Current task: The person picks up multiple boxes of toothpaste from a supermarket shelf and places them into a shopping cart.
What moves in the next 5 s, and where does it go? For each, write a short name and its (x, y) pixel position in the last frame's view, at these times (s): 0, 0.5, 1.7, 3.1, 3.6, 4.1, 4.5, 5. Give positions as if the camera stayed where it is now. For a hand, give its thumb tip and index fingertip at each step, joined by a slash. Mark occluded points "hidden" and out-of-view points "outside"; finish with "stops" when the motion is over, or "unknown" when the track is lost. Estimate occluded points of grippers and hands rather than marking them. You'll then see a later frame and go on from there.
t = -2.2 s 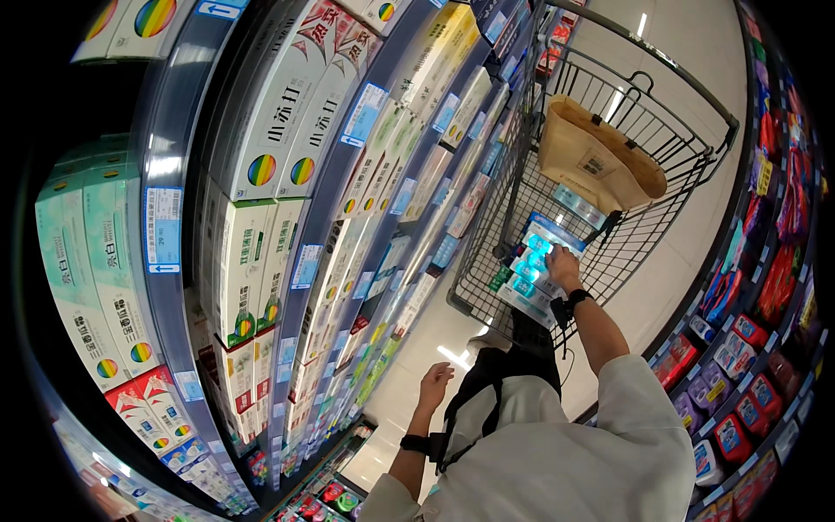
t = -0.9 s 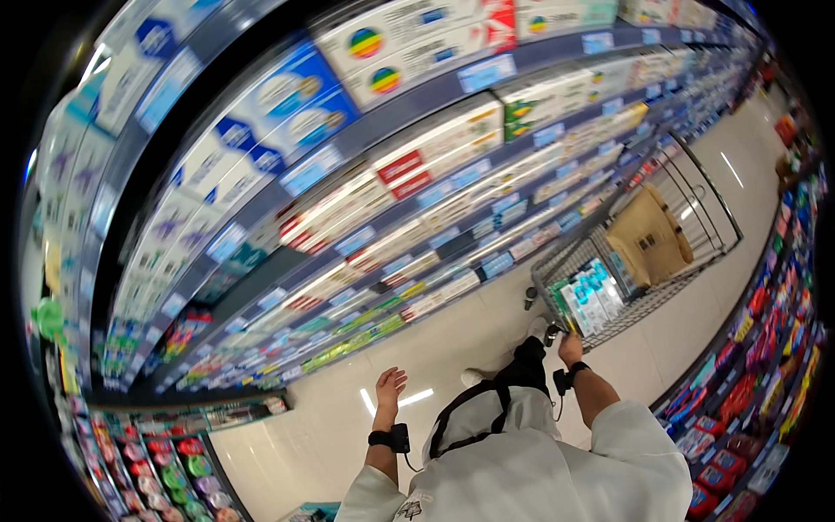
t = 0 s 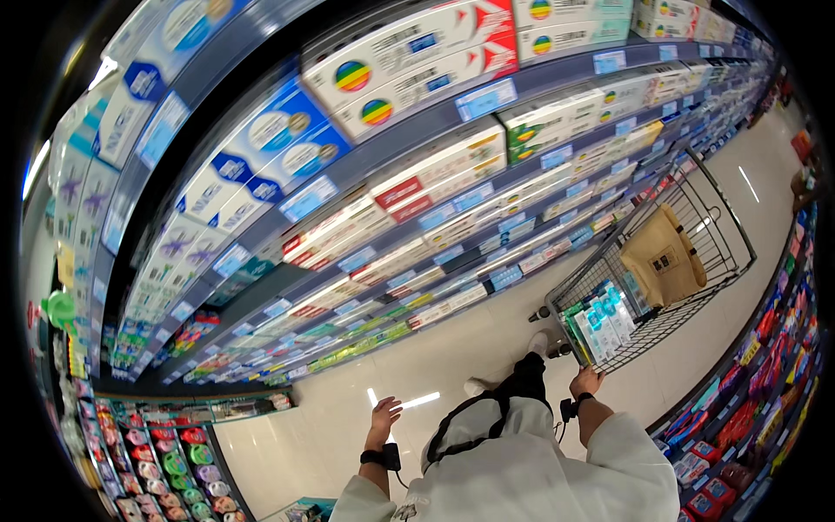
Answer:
red and white toothpaste box: (326, 224) hidden hidden (330, 226) (330, 226) (324, 254) (339, 285) (434, 283)
metal wire shopping cart: (645, 271) (666, 268) (691, 243) (686, 237) stops
left hand: (391, 402)/(394, 396) (425, 363)/(427, 361) (435, 354)/(435, 352) (310, 266)/(291, 256) (317, 266)/(296, 252) (323, 296)/(290, 294) (327, 321)/(298, 311) (400, 298)/(427, 299)
right hand: (582, 368)/(585, 370) (614, 369)/(617, 369) (642, 321)/(652, 318) (401, 236)/(400, 211) (400, 239)/(401, 209) (387, 264)/(392, 223) (404, 266)/(405, 237) (461, 295)/(468, 243)

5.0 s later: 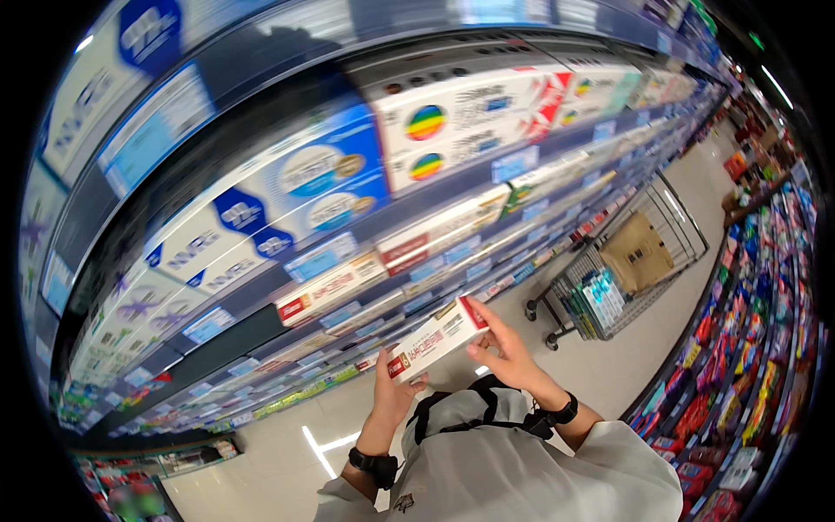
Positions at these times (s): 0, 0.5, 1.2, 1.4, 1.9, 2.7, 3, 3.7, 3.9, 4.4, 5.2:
red and white toothpaste box: (436, 339) (563, 345) (601, 332) (598, 323) (576, 302) (591, 325) (592, 318) (600, 301) (593, 307) (593, 309) (598, 303)
left hand: (385, 351)/(411, 350) (541, 350)/(551, 359) (591, 313)/(600, 328) (592, 311)/(599, 325) (568, 280)/(579, 298) (580, 306)/(573, 298) (573, 301)/(567, 293) (517, 332)/(515, 332) (512, 344)/(508, 343) (517, 355)/(512, 354) (467, 432)/(463, 429)
right hand: (469, 350)/(471, 299) (592, 368)/(588, 355) (712, 375)/(709, 370) (758, 389)/(762, 378) (746, 364)/(740, 366) (583, 328)/(573, 323) (587, 318)/(577, 316) (592, 309)/(596, 296) (586, 314)/(589, 303) (585, 317)/(590, 307) (586, 342)/(591, 330)

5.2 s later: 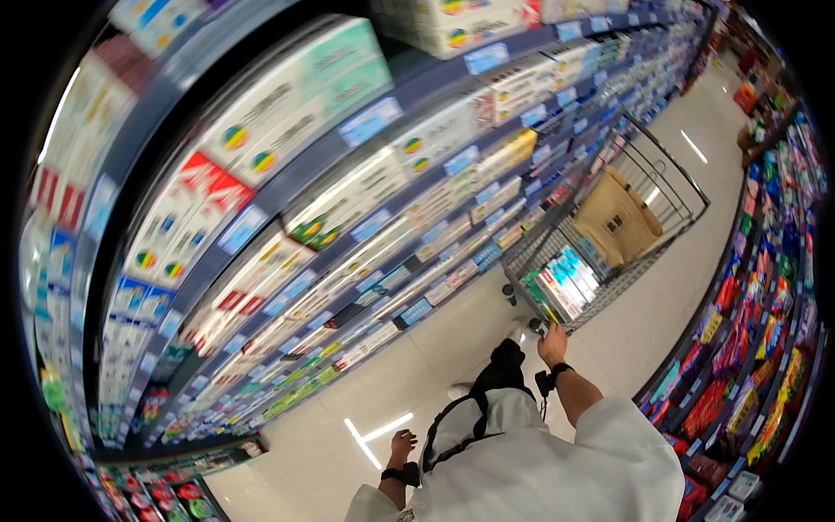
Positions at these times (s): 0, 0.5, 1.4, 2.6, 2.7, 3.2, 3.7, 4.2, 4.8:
red and white toothpaste box: hidden (216, 323) (216, 323) (220, 325) (221, 324) (210, 335) (206, 337) (199, 354) (305, 397)
left hand: (411, 430)/(410, 426) (412, 445)/(414, 443) (269, 387)/(269, 376) (231, 354)/(226, 341) (232, 355)/(227, 341) (221, 362)/(214, 352) (215, 360)/(201, 346) (207, 370)/(192, 358) (294, 388)/(293, 363)
right hand: (543, 339)/(550, 324) (472, 339)/(474, 329) (284, 325)/(278, 303) (258, 331)/(266, 303) (259, 329)/(266, 302) (255, 336)/(255, 314) (251, 333)/(253, 313) (245, 353)/(249, 328) (372, 405)/(387, 383)

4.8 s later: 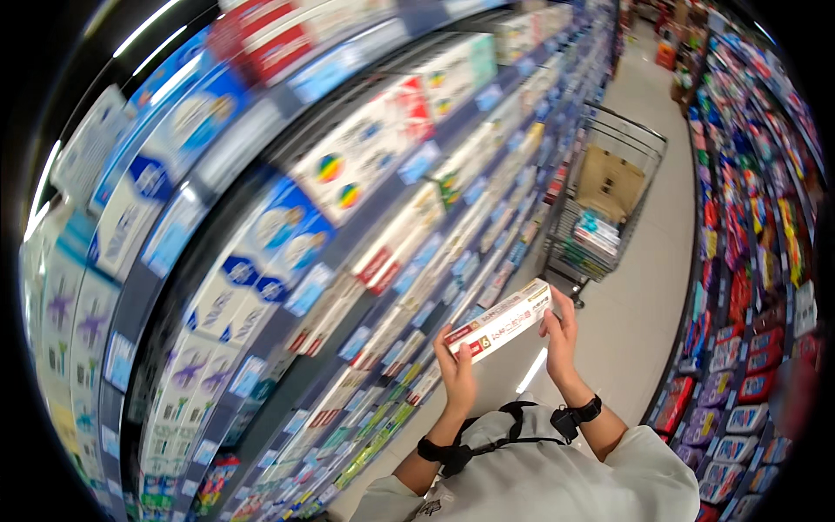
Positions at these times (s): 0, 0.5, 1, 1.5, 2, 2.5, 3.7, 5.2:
red and white toothpaste box: (498, 322) (587, 318) (587, 293) (587, 249) (593, 241) (585, 231) (590, 250) (591, 249)
left hand: (463, 344)/(448, 325) (549, 317)/(563, 324) (575, 311)/(584, 327) (563, 233)/(572, 247) (577, 216)/(576, 215) (574, 211)/(571, 208) (534, 272)/(528, 272) (502, 383)/(496, 383)
right hand: (547, 313)/(550, 288) (618, 330)/(619, 307) (608, 307)/(606, 288) (656, 239)/(645, 234) (612, 245)/(599, 252) (585, 233)/(573, 238) (589, 256)/(591, 236) (586, 290)/(588, 277)

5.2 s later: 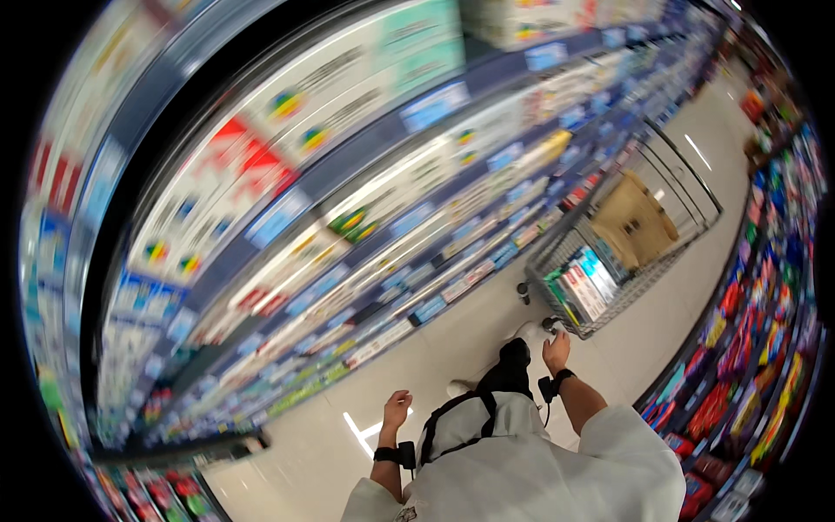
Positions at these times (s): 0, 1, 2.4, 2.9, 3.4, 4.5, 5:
red and white toothpaste box: hidden (225, 300) hidden (234, 324) (234, 358) (388, 402) (455, 390)
left hand: (411, 395)/(408, 390) (299, 391)/(293, 384) (234, 313)/(223, 306) (236, 330)/(225, 318) (248, 364)/(242, 357) (345, 403)/(347, 377) (450, 418)/(442, 375)
right hand: (546, 341)/(557, 329) (308, 361)/(291, 340) (256, 333)/(244, 330) (259, 338)/(248, 335) (275, 353)/(249, 348) (415, 372)/(425, 350) (476, 358)/(461, 378)

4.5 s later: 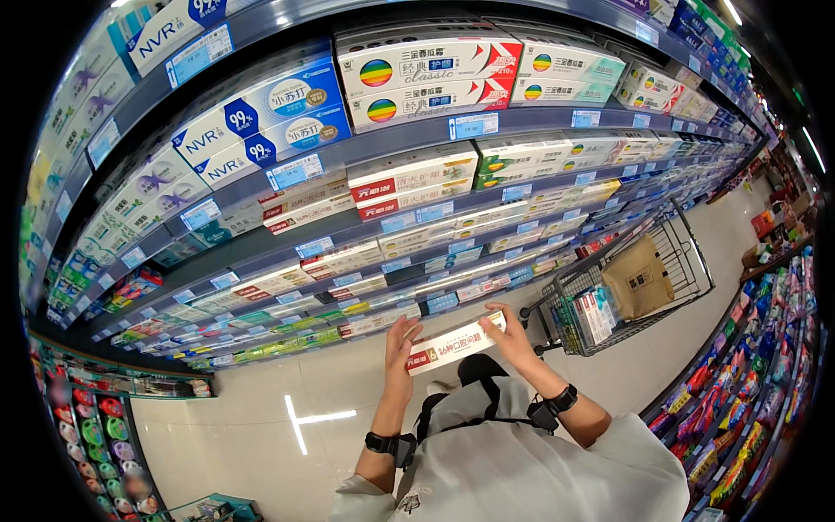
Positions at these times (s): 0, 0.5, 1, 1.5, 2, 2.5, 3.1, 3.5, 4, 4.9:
red and white toothpaste box: (455, 343) (526, 336) (555, 293) (604, 314) stops
left hand: (406, 340)/(407, 318) (537, 347)/(541, 303) (519, 278)/(517, 280) (582, 296)/(580, 291) (558, 307)/(551, 302) (539, 322)/(533, 319) (529, 327)/(524, 324) (512, 336)/(507, 333) (467, 353)/(464, 350) (423, 386)/(424, 381)
right hand: (483, 321)/(487, 308) (519, 332)/(505, 345) (580, 285)/(575, 291) (607, 325)/(590, 321) (591, 318)/(593, 311) (589, 318)/(593, 317) (588, 322)/(595, 317) (590, 331)/(596, 327) (557, 345)/(566, 337) (564, 410)/(556, 412)

